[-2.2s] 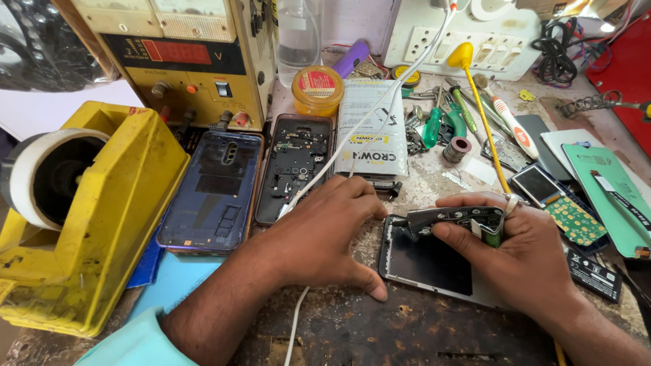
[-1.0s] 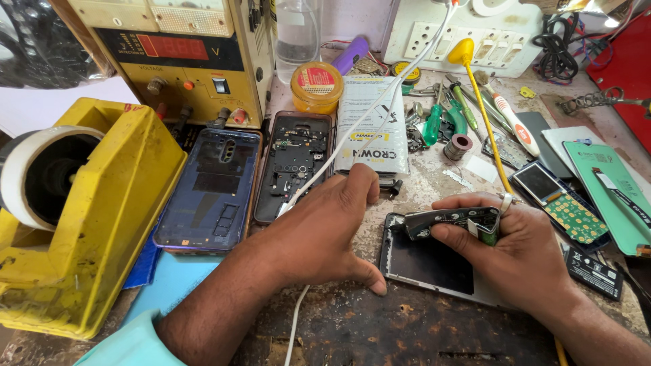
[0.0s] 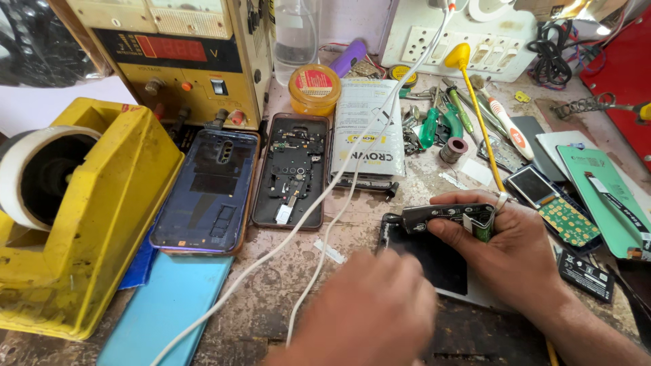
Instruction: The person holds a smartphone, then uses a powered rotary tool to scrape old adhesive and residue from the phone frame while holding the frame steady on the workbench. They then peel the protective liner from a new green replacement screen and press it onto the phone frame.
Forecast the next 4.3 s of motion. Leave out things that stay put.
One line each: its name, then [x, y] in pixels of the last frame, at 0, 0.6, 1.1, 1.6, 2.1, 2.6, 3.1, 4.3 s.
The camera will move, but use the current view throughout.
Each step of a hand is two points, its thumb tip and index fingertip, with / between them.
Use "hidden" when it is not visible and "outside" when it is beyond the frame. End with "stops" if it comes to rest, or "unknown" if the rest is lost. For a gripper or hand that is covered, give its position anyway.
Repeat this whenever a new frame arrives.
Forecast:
black and green tube-shaped tool with pointed tip: [449, 216] [451, 217] [454, 217] [455, 216] [454, 215] [455, 216] [454, 224] [472, 234]
left hand: [406, 342]/[398, 299] [437, 320]/[436, 292] [441, 322]/[439, 293] [442, 322]/[439, 293] [441, 320]/[438, 293] [440, 321]/[438, 291] [439, 327]/[439, 284] [435, 323]/[437, 279]
right hand: [435, 228]/[434, 206] [438, 230]/[438, 208] [440, 230]/[440, 208] [440, 229]/[440, 207] [440, 226]/[440, 204] [440, 225]/[441, 205] [441, 236]/[446, 205] [461, 243]/[463, 214]

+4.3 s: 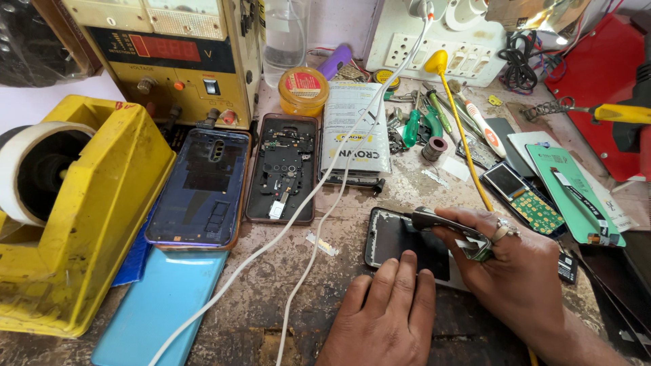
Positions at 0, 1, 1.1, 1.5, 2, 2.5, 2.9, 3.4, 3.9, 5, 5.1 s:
black and green tube-shaped tool with pointed tip: [453, 227] [469, 234] [469, 235] [479, 238] [490, 242] [499, 247] [509, 250] [518, 251] [534, 256] [541, 261] [535, 263]
black and silver smartphone frame: [433, 251] [427, 252] [428, 252] [425, 252] [424, 253] [423, 253] [421, 251] [421, 252] [419, 251] [417, 264] [416, 265]
left hand: [421, 311]/[422, 271] [414, 316]/[414, 271] [413, 317]/[413, 271] [408, 316]/[409, 270] [404, 316]/[408, 269] [400, 317]/[405, 269] [397, 316]/[403, 268] [396, 316]/[402, 269] [390, 318]/[399, 268] [359, 303]/[342, 190] [357, 303]/[339, 192]
right hand: [442, 236]/[444, 209] [457, 241]/[461, 215] [458, 242]/[462, 215] [467, 247]/[470, 219] [478, 252]/[482, 222] [485, 253]/[493, 225] [496, 258]/[504, 230] [503, 258]/[512, 232] [518, 263]/[529, 236] [523, 266]/[532, 248] [519, 267]/[530, 249]

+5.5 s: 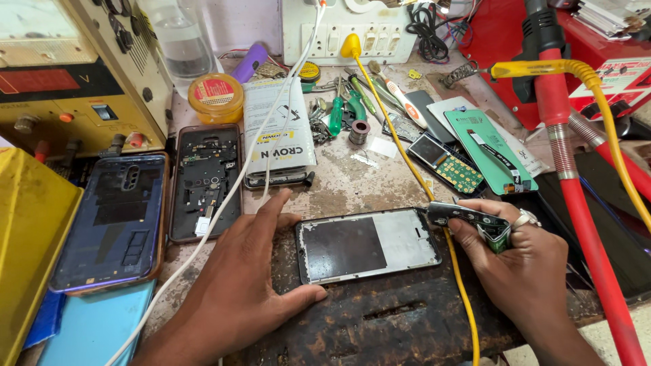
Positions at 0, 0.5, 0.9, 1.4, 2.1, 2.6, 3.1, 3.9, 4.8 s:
black and green tube-shaped tool with pointed tip: [469, 218] [471, 219] [466, 216] [472, 212] [468, 213] [474, 219] [476, 226] [476, 258] [507, 273]
left hand: [321, 293]/[280, 189] [320, 296]/[287, 198] [321, 302]/[299, 198] [321, 300]/[297, 193] [320, 301]/[301, 194] [321, 314]/[312, 218] [322, 313]/[313, 218] [323, 314]/[313, 219] [319, 311]/[305, 220]
right hand: [456, 225]/[464, 209] [458, 224]/[468, 207] [456, 224]/[466, 202] [459, 219]/[469, 202] [458, 221]/[467, 206] [461, 227]/[472, 203] [464, 233]/[474, 209] [464, 272]/[473, 237] [492, 276]/[507, 253]

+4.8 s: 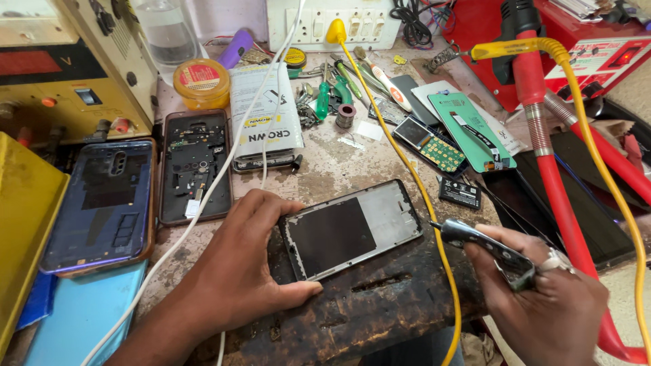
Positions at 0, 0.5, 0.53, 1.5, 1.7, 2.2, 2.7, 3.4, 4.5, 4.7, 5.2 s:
black and green tube-shaped tool with pointed tip: [488, 248] [464, 233] [464, 231] [462, 234] [462, 237] [464, 240] [455, 205] [364, 221] [359, 223] stops
black and silver smartphone frame: [352, 232] [342, 221] [341, 221] [341, 221] [341, 220] [342, 218] [343, 220] [358, 224] stops
left hand: [311, 290]/[295, 204] [308, 284]/[288, 200] [307, 284]/[288, 200] [306, 286]/[287, 201] [306, 285]/[287, 200] [304, 283]/[288, 195] [314, 284]/[280, 178] [337, 296]/[286, 176] stops
right hand: [475, 252]/[488, 229] [453, 235]/[465, 218] [453, 235]/[463, 217] [451, 236]/[462, 217] [452, 238]/[461, 222] [454, 240]/[463, 222] [439, 216]/[447, 195] [352, 230]/[361, 208] [347, 233]/[353, 209] stops

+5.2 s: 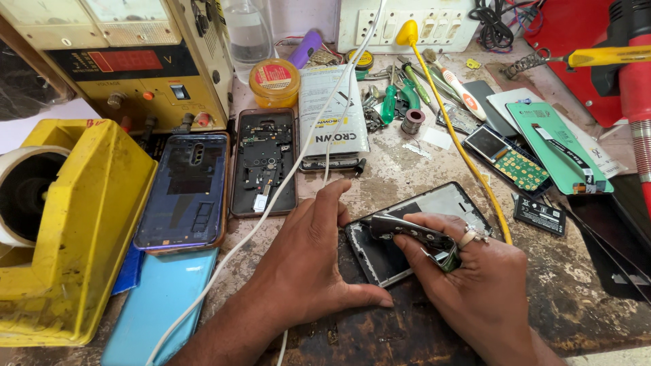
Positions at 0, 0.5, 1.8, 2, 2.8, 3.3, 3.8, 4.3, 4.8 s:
black and green tube-shaped tool with pointed tip: [415, 233] [422, 232] [424, 231] [428, 230] [439, 226] [440, 225] [459, 216] [454, 217] [450, 218]
right hand: [402, 242]/[410, 218] [410, 241]/[419, 219] [413, 237]/[426, 214] [415, 237]/[428, 215] [428, 232]/[440, 212] [429, 230]/[443, 208] [448, 224]/[461, 203] [439, 225]/[451, 201] [435, 226]/[449, 203]

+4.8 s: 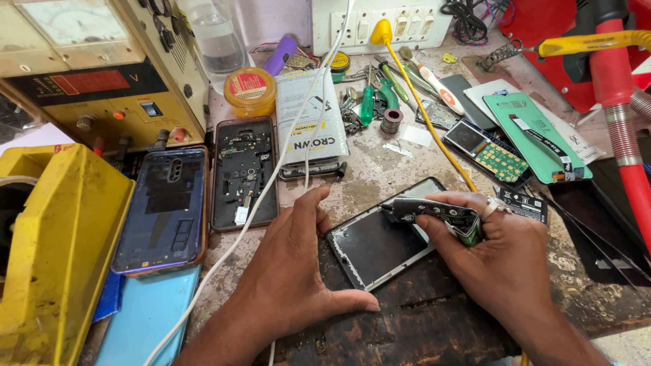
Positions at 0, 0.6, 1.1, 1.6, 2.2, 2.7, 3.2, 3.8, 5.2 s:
black and green tube-shaped tool with pointed tip: [437, 213] [435, 212] [440, 211] [444, 209] [445, 209] [459, 201] [450, 205] [455, 201] [468, 194]
right hand: [424, 223]/[436, 198] [423, 221]/[436, 197] [431, 218]/[443, 196] [432, 217]/[444, 196] [436, 215]/[447, 197] [450, 206]/[461, 188] [441, 212]/[451, 192] [446, 210]/[458, 191] [457, 203]/[468, 182]

